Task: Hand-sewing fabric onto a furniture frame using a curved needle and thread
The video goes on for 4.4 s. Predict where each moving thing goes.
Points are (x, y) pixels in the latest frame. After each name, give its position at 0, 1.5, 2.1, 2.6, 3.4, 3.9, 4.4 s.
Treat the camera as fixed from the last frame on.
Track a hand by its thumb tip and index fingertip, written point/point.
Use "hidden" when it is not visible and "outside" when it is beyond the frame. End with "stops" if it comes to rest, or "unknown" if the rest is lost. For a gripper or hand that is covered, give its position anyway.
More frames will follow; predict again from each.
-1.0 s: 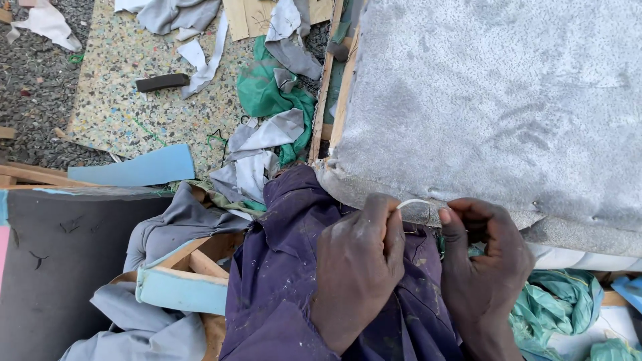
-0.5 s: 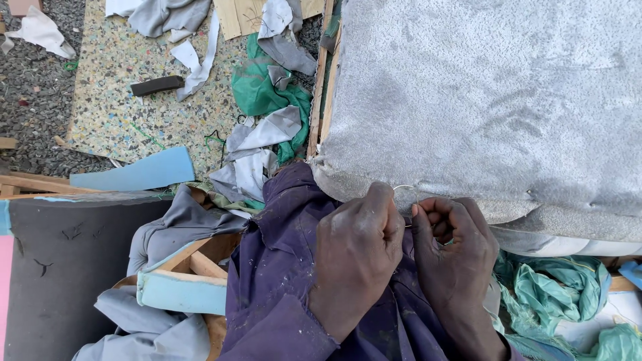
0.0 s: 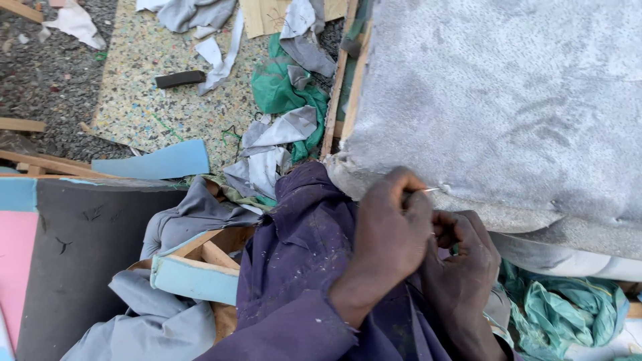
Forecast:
curved needle: (427, 190) (424, 188) (429, 186) (447, 189) (451, 192) hidden hidden
yellowish sewing thread: (433, 235) (422, 229) (427, 228) hidden hidden hidden (378, 275)
left hand: (419, 197)/(425, 199) (404, 199)/(400, 210) (405, 212)/(403, 223) (439, 197)/(446, 202) (449, 208)/(466, 199) (438, 207)/(454, 214) (296, 287)/(314, 271)
right hand: (431, 234)/(433, 220) (436, 218)/(450, 206) (439, 209)/(445, 208) (447, 219)/(448, 213) (470, 224)/(491, 248) (504, 245)/(492, 267) (475, 196)/(454, 204)

